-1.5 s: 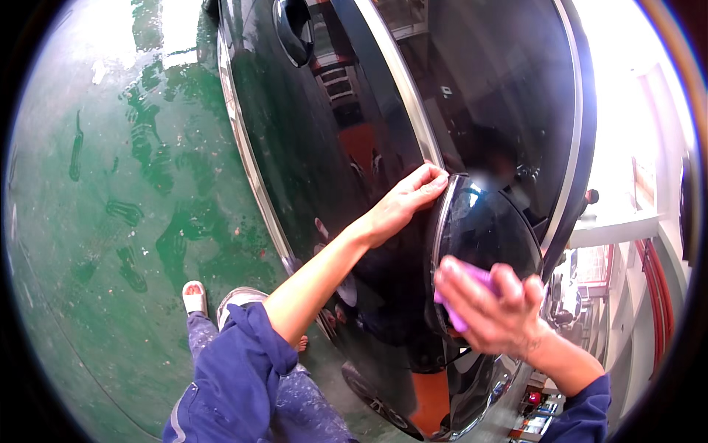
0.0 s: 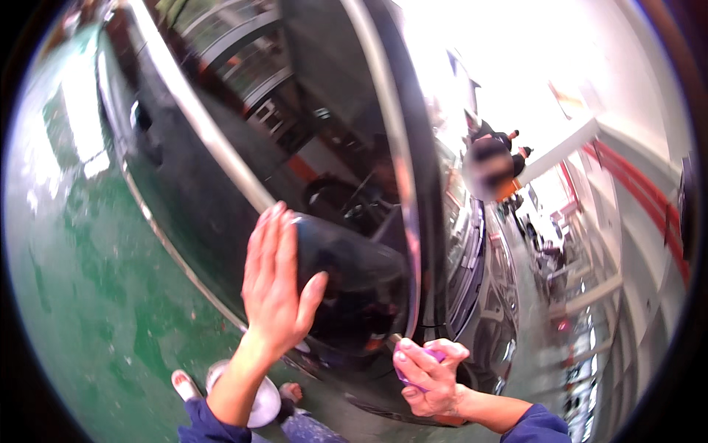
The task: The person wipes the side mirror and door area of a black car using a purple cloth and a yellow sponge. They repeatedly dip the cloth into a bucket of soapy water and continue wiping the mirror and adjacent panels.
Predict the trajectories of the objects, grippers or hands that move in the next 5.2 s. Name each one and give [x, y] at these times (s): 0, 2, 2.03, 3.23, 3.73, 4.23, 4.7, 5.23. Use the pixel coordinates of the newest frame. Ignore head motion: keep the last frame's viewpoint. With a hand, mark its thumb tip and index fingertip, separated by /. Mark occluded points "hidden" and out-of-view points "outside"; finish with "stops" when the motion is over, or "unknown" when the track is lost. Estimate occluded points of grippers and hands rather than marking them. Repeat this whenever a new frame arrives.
small purple cloth pad: [418, 367] [355, 395] [355, 394] [348, 329] [335, 302] [336, 293] [304, 262] [291, 254]
left hand: [323, 274]/[289, 219] [321, 423]/[316, 414] [323, 422]/[318, 412] [309, 381]/[298, 339] [260, 301]/[252, 277] [281, 305]/[267, 278] [271, 302]/[272, 278] [246, 301]/[267, 279]
right hand: [399, 387]/[395, 359] [370, 382]/[370, 384] [369, 382]/[369, 384] [330, 343]/[336, 302] [311, 321]/[314, 275] [311, 312]/[315, 264] [291, 286]/[288, 235] [283, 282]/[277, 233]

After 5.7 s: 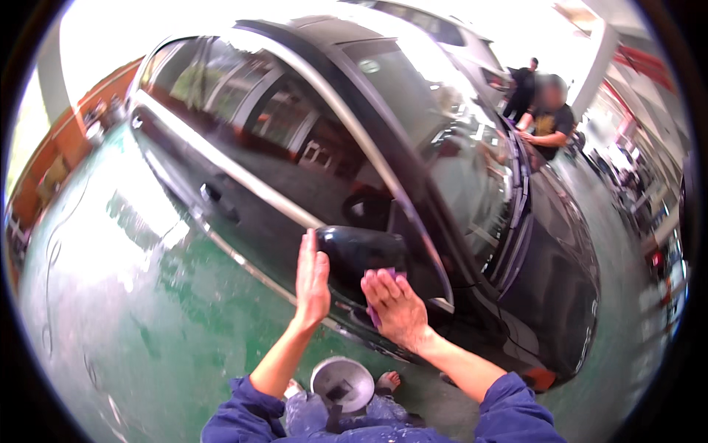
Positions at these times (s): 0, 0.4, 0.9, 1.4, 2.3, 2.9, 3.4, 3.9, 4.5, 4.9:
small purple cloth pad: [379, 296] [381, 295] [382, 276] [388, 291] [409, 302] [400, 311] [425, 310] [389, 349] [378, 382] [388, 381]
left hand: [322, 258]/[312, 235] [356, 230]/[358, 214] [351, 234]/[350, 234] [336, 235]/[329, 237] [331, 237]/[324, 239] [326, 237]/[316, 243] [331, 235]/[325, 229] [382, 352]/[381, 343] [373, 376]/[368, 371] [381, 372]/[377, 370]
right hand: [365, 304]/[359, 275] [362, 296]/[374, 268] [367, 285]/[382, 257] [376, 301]/[389, 267] [394, 300]/[403, 265] [389, 311]/[387, 274] [411, 349]/[418, 298] [380, 354]/[379, 339] [393, 374]/[389, 375] [373, 391]/[429, 362]

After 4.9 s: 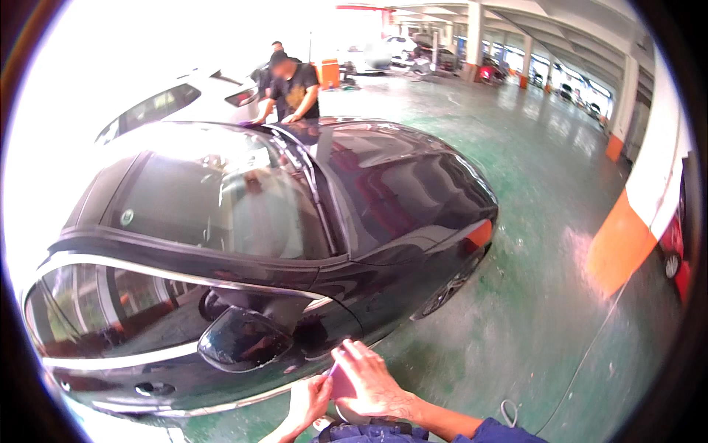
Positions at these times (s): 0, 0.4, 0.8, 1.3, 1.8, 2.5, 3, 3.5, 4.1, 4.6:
small purple cloth pad: [340, 381] [339, 382] [340, 374] [282, 350] [275, 347] [270, 348] [274, 348] hidden hidden [271, 346]
left hand: [331, 380]/[331, 381] [342, 398]/[349, 393] [310, 390]/[317, 381] [222, 333]/[212, 314] [221, 335]/[224, 325] [229, 328]/[228, 320] stops
right hand: [338, 395]/[339, 348] [329, 389]/[324, 360] [337, 376]/[325, 360] [281, 351]/[271, 325] [254, 373]/[262, 340] [259, 366]/[263, 335] [256, 367]/[264, 334] unknown

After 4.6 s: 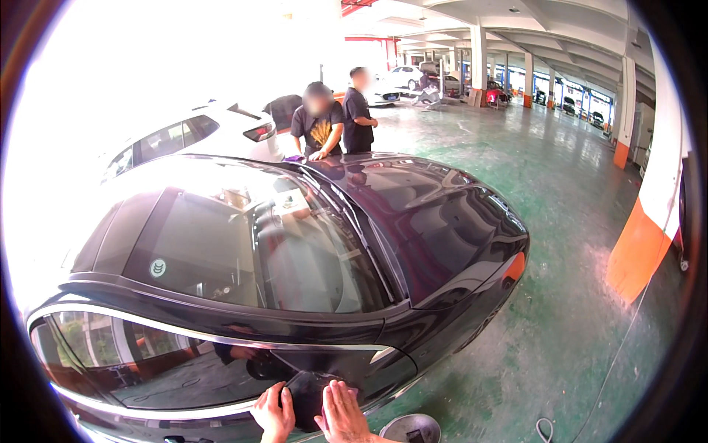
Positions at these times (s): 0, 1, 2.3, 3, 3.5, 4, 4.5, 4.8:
small purple cloth pad: [335, 409] [335, 400] [330, 398] [334, 403] [333, 411] [324, 407] [320, 403] [314, 402]
left hand: [283, 392]/[281, 387] [287, 393]/[292, 391] [281, 393]/[286, 391] [281, 397]/[281, 403] [290, 399]/[294, 399] [289, 396]/[296, 396] [289, 391]/[295, 390] [291, 389]/[299, 389]
right hand: [313, 428]/[325, 398] [316, 406]/[336, 380] [316, 399]/[336, 376] [317, 404]/[341, 381] [314, 415]/[336, 392] [303, 416]/[323, 395] [297, 407]/[316, 387] [297, 405]/[315, 383]

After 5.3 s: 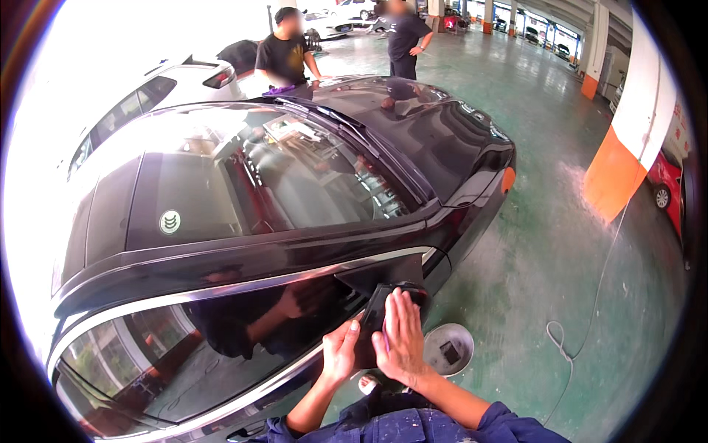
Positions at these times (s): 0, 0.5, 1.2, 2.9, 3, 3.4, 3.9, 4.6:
small purple cloth pad: [394, 327] [381, 346] [384, 338] [378, 335] [379, 333] [374, 353] [377, 342] [377, 351]
left hand: [356, 323]/[364, 318] [349, 326]/[362, 319] [344, 328]/[360, 322] [336, 333]/[356, 323] [337, 333]/[356, 324] [346, 339]/[357, 322] [332, 335]/[354, 325] [336, 341]/[355, 327]
right hand: [370, 341]/[389, 304] [362, 351]/[373, 317] [361, 352]/[369, 320] [360, 346]/[368, 314] [361, 343]/[369, 310] [357, 354]/[366, 323] [358, 352]/[366, 319] [363, 357]/[366, 327]

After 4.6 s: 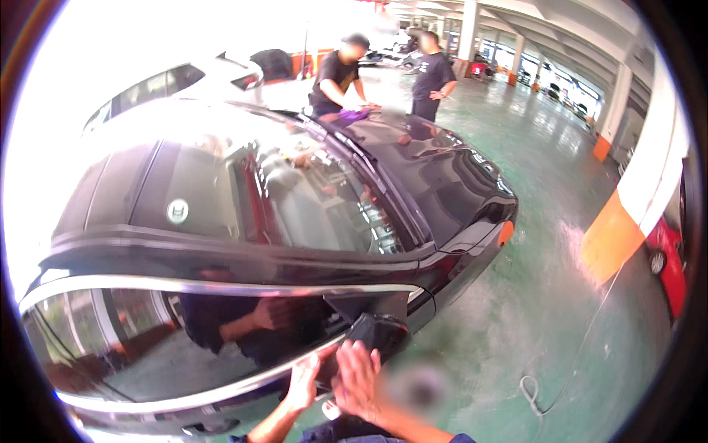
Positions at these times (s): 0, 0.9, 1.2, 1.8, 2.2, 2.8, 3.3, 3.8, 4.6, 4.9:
small purple cloth pad: [350, 374] [372, 351] [375, 347] [377, 347] [364, 365] [362, 363] [345, 375] [379, 346] [387, 356] [396, 355]
left hand: [312, 357]/[332, 348] [305, 397]/[316, 388] [309, 392]/[317, 382] [297, 381]/[315, 364] [288, 412]/[295, 394] [296, 431]/[299, 410] [300, 424]/[303, 404] [289, 428]/[293, 409] [341, 348]/[333, 344] [348, 359]/[338, 355]
right hand: [335, 378]/[343, 349] [353, 355]/[364, 324] [357, 349]/[371, 319] [365, 350]/[368, 321] [357, 378]/[343, 357] [363, 378]/[338, 369] [352, 388]/[323, 379] [371, 359]/[358, 335] [369, 364]/[374, 333] [380, 387]/[383, 353]

